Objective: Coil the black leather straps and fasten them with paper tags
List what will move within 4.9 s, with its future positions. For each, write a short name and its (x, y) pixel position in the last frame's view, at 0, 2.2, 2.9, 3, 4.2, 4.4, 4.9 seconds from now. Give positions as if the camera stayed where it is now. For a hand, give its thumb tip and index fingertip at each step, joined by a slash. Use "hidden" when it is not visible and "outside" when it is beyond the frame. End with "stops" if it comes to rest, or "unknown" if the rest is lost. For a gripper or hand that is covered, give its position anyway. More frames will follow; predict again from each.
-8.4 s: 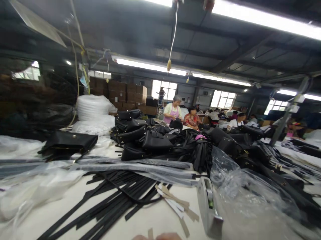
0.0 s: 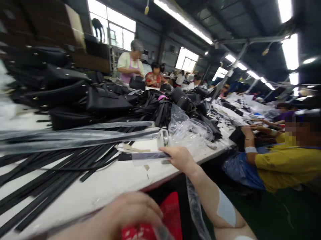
black strap in clear plastic sleeve: (168, 160) hidden (129, 171) (126, 169) (109, 148) (117, 149) (128, 187)
right hand: (166, 157)/(158, 150) (136, 176)/(128, 161) (136, 178)/(136, 158) (133, 176)/(132, 164) (128, 181)/(127, 183) (125, 178)/(118, 191) (134, 179)/(134, 172)

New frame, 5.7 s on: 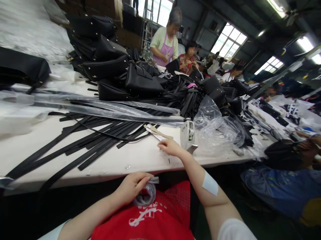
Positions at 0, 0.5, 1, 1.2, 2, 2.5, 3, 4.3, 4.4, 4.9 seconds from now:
black strap in clear plastic sleeve: (145, 192) (144, 191) (147, 192) (149, 190) (155, 193) (154, 195) (152, 193) (158, 176) (159, 173) (162, 169)
white paper tag strip: (159, 137) (159, 138) (153, 183) (157, 189) (160, 184) (160, 177) (158, 175) (159, 170) (160, 167) (163, 164)
left hand: (150, 178)/(154, 179) (151, 175)/(154, 178) (153, 173)/(154, 179) (156, 173)/(157, 179) (159, 183)/(158, 189) (160, 185)/(162, 186) (157, 180)/(157, 184) (162, 169)/(160, 166) (163, 167)/(161, 163) (167, 164)/(163, 160)
right hand: (159, 148)/(157, 149) (163, 137)/(163, 138) (164, 180)/(167, 185) (162, 190)/(167, 194) (159, 177)/(161, 178) (157, 173)/(156, 180) (160, 175)/(157, 180) (198, 142)/(195, 142) (197, 138)/(193, 142) (195, 152)/(192, 157)

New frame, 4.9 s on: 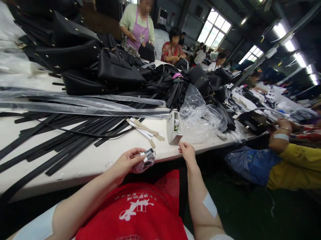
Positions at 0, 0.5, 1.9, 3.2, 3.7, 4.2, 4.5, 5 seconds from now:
black strap in clear plastic sleeve: (144, 161) (146, 160) (216, 116) (202, 125) stops
black strap in clear plastic sleeve: hidden hidden hidden (97, 155) (170, 154) (189, 137) (154, 157) (151, 160)
right hand: (180, 141)/(178, 146) (148, 160)/(147, 167) (236, 119)/(238, 117) (182, 136)/(170, 142) (199, 142)/(184, 137) (182, 147)/(177, 150) (175, 151)/(166, 145) (175, 149)/(166, 142)

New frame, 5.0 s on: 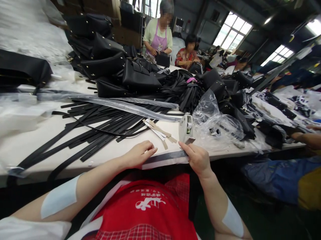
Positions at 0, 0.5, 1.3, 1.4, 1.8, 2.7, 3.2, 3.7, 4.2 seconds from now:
black strap in clear plastic sleeve: (165, 159) (156, 159) (165, 145) (164, 146) (161, 153) (155, 147) (161, 152) (148, 129) (164, 151)
left hand: (160, 151)/(155, 158) (150, 151)/(150, 165) (162, 140)/(164, 143) (163, 148)/(164, 154) (162, 141)/(166, 158) (155, 132)/(164, 142) (161, 150)/(153, 162) (143, 117)/(156, 122) (164, 154)/(156, 159)
right hand: (187, 150)/(179, 143) (181, 155)/(174, 145) (164, 153)/(159, 159) (174, 144)/(171, 151) (162, 154)/(160, 141) (153, 155)/(149, 154) (170, 146)/(168, 150) (156, 155)/(153, 153) (175, 154)/(171, 157)

